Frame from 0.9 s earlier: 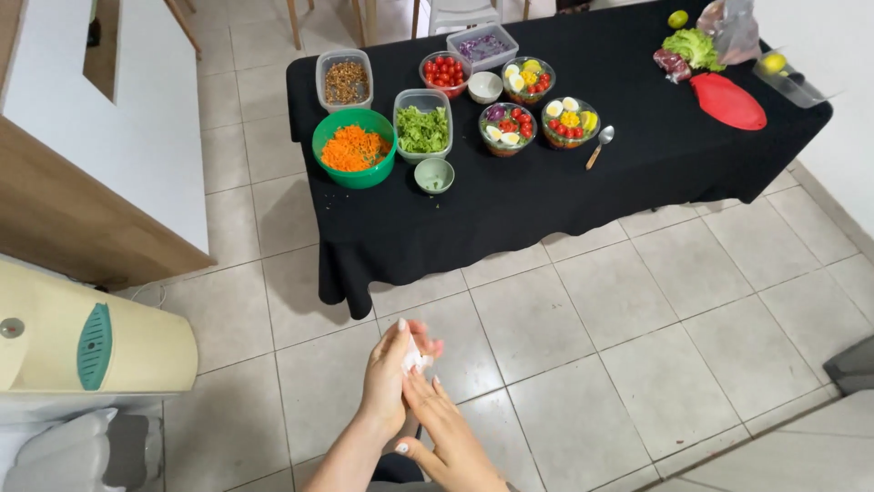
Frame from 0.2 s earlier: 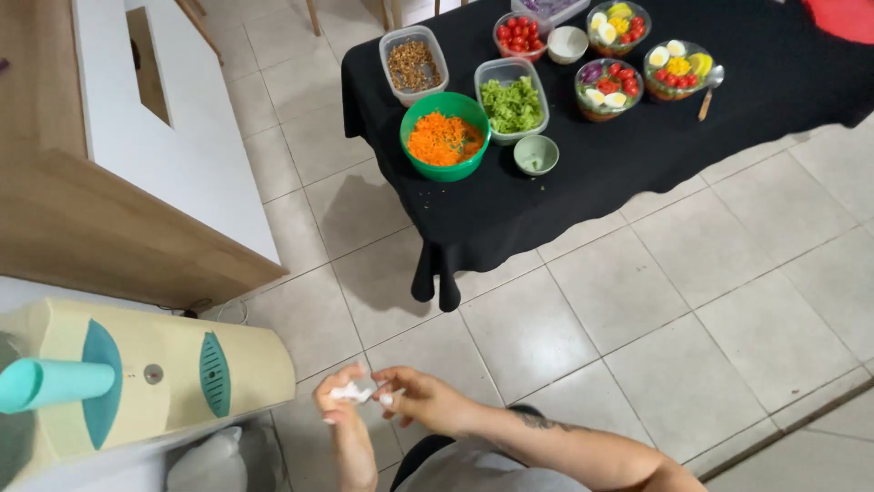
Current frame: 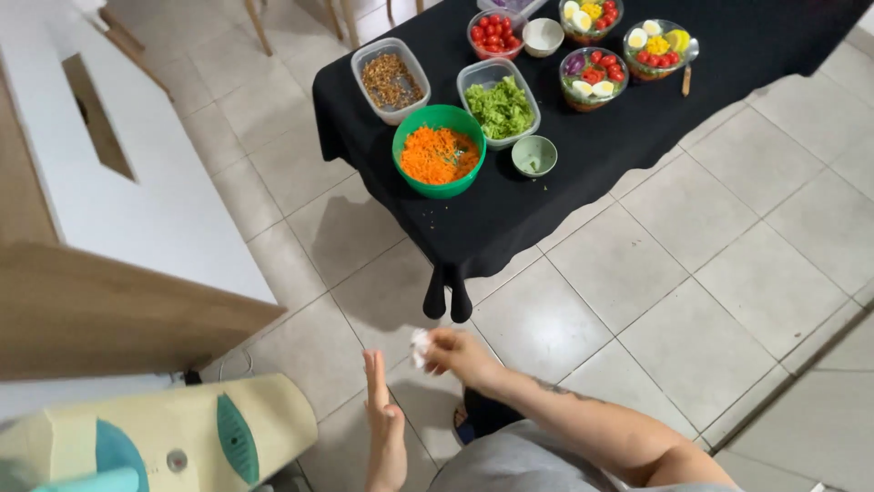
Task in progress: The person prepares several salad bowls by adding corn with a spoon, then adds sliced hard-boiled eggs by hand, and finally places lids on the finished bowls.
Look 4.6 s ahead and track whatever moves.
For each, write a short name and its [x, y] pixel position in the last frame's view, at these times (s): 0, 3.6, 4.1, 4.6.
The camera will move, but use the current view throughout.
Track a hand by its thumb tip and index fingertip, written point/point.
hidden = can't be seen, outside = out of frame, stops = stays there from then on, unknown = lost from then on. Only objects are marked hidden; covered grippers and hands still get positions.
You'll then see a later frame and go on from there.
left hand: [384, 412]/[375, 355] outside unknown

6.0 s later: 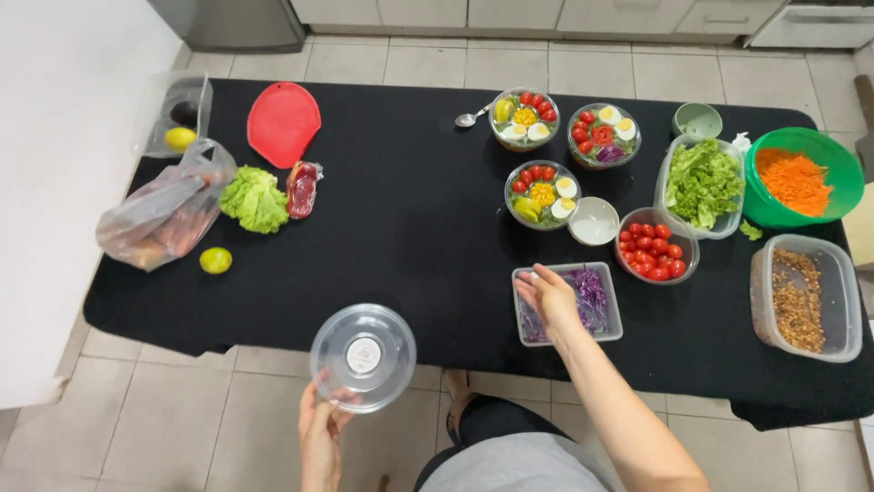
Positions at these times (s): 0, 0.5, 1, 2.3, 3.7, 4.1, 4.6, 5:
salad bowl with egg and corn: [542, 194] [542, 193] [446, 227] [416, 236] stops
clear round lid with sticker: [363, 357] [335, 277] [303, 275] [305, 291] [390, 250] [423, 248] stops
left hand: [335, 398]/[328, 371] [304, 292]/[302, 281] [272, 274]/[282, 268] [268, 286]/[277, 276] [344, 252]/[356, 223] [384, 250]/[397, 217] [383, 249]/[392, 221] [386, 257]/[388, 241]
right hand: [531, 277]/[535, 268] [547, 228]/[557, 223] [454, 265]/[475, 257] [332, 301]/[345, 296] [419, 278]/[429, 273] [447, 275]/[455, 274] [447, 276]/[451, 280] [427, 283]/[434, 290]

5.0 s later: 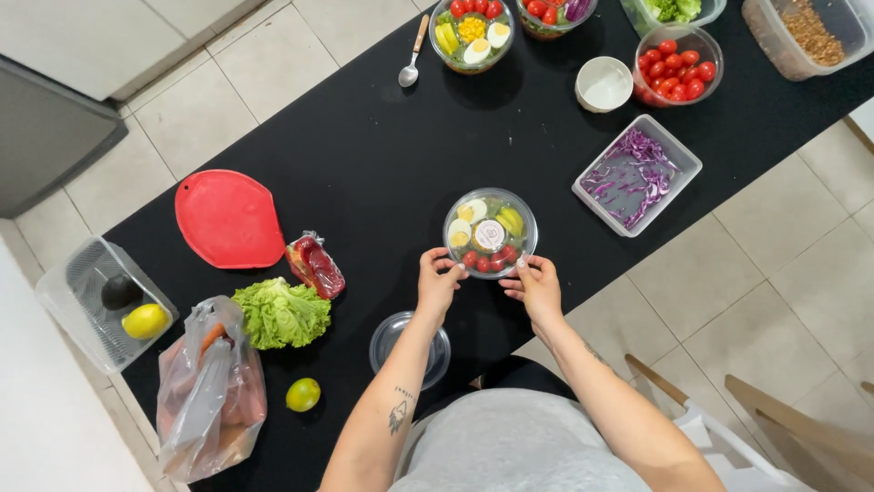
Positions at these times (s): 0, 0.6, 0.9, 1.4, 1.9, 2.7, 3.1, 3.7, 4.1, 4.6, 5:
salad bowl with egg and corn: [490, 234] [477, 251] [475, 252] [474, 252] [470, 253] [467, 250] [465, 246] [458, 215] stops
clear round lid with sticker: [490, 234] [478, 252] [476, 251] [474, 251] [471, 254] [472, 254] [471, 249] [460, 220] stops
left hand: [460, 268]/[444, 252] [491, 294]/[463, 288] [483, 293]/[462, 291] [449, 288]/[427, 275] [448, 291]/[435, 270] [435, 269]/[433, 264] [431, 245]/[432, 234] [426, 198]/[428, 205] [424, 195]/[430, 196] [431, 187]/[435, 194] [427, 190]/[429, 185]
right hand: [523, 260]/[526, 261] [520, 259]/[521, 258] [519, 258]/[520, 261] [517, 257]/[519, 260] [512, 228]/[507, 209] [480, 208]/[479, 211] [480, 205]/[480, 207] [470, 178]/[473, 182] stops

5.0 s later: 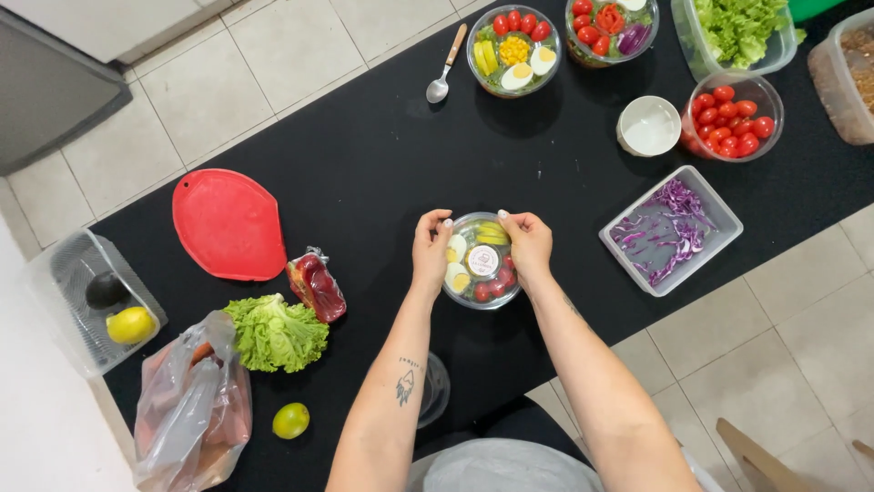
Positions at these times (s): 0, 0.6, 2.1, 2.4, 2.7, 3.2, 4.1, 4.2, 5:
salad bowl with egg and corn: [482, 260] [482, 265] [482, 266] [482, 265] [482, 267] [482, 260] [445, 243] stops
clear round lid with sticker: [482, 260] [482, 266] [481, 267] [482, 266] [482, 266] [483, 261] [446, 242] stops
left hand: [448, 225]/[451, 220] [447, 299]/[436, 263] [470, 312]/[433, 268] [466, 307]/[434, 268] [456, 302]/[428, 272] [459, 303]/[431, 275] [410, 267]/[403, 257] [408, 263]/[403, 254] [429, 286]/[402, 265]
right hand: [498, 214]/[501, 218] [520, 290]/[522, 286] [499, 306]/[516, 294] [506, 303]/[517, 296] [512, 295]/[520, 288] [512, 295]/[524, 284] [492, 241]/[493, 229] [489, 230]/[488, 221] [482, 262]/[491, 236]

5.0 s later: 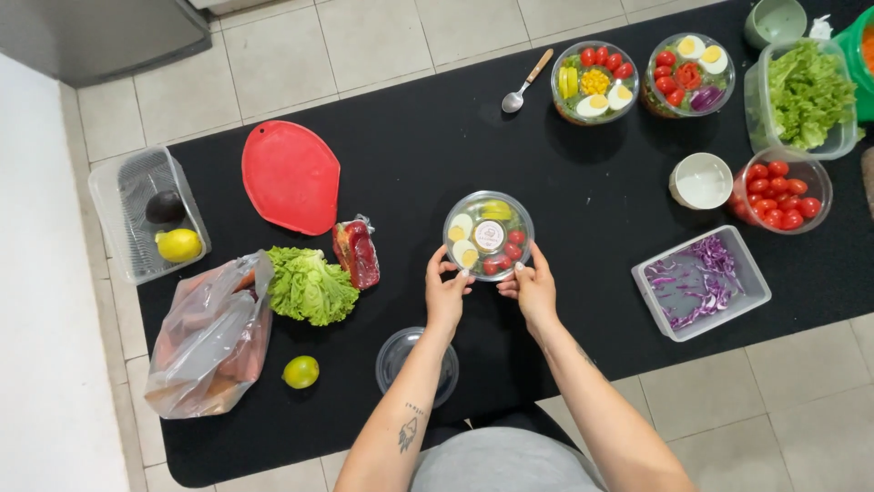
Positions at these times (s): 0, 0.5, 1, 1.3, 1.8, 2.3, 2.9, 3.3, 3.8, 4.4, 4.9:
salad bowl with egg and corn: [488, 235] [443, 206] stops
salad bowl with egg and corn: [594, 83] [594, 83] [590, 87] [579, 138] [539, 296] [536, 289] [536, 289] [536, 289] [536, 289] [530, 292] [529, 292]
clear round lid with sticker: [489, 235] [444, 205] stops
clear round lid with sticker: [417, 368] [415, 372] [416, 379] [411, 371] [408, 366] [407, 368] [530, 311] [543, 303] [547, 298] [533, 295] [535, 295]
left hand: [462, 276]/[441, 251] [377, 360]/[379, 350] [380, 363]/[379, 366] [370, 359]/[369, 360] [363, 359]/[366, 359] [369, 359]/[374, 347] [483, 286]/[488, 277] [499, 279]/[504, 272] [505, 300]/[505, 270] [489, 304]/[492, 299] [503, 328]/[491, 297]
right hand: [519, 266]/[531, 246] [554, 167]/[548, 170] [585, 126]/[580, 128] [575, 180]/[570, 184] [580, 319]/[579, 324] [588, 307]/[586, 301] [599, 328]/[602, 319] [590, 321]/[585, 311] [586, 317]/[588, 310] [570, 321]/[570, 320] [577, 291]/[579, 281]

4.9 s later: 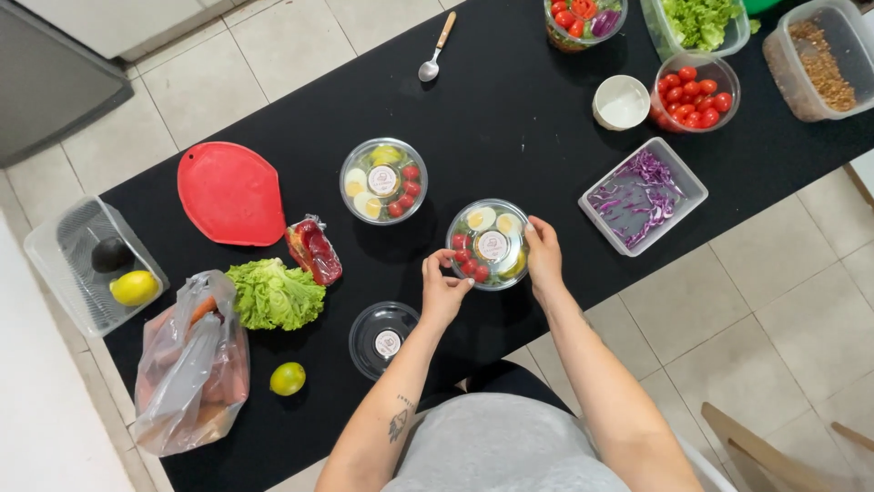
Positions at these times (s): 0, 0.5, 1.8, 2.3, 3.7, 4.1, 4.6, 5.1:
left hand: [469, 283]/[451, 257] [467, 281]/[449, 252] [456, 211]/[455, 220] [467, 203]/[466, 211] [472, 198]/[477, 201] [475, 200]/[478, 201] [466, 209]/[469, 202] [456, 217]/[456, 219]
right hand: [528, 229]/[530, 220] [519, 211]/[514, 210] [512, 205]/[515, 214] [508, 203]/[514, 214] [507, 200]/[514, 210] [506, 200]/[508, 202] [519, 205]/[518, 205] [536, 229]/[533, 224]

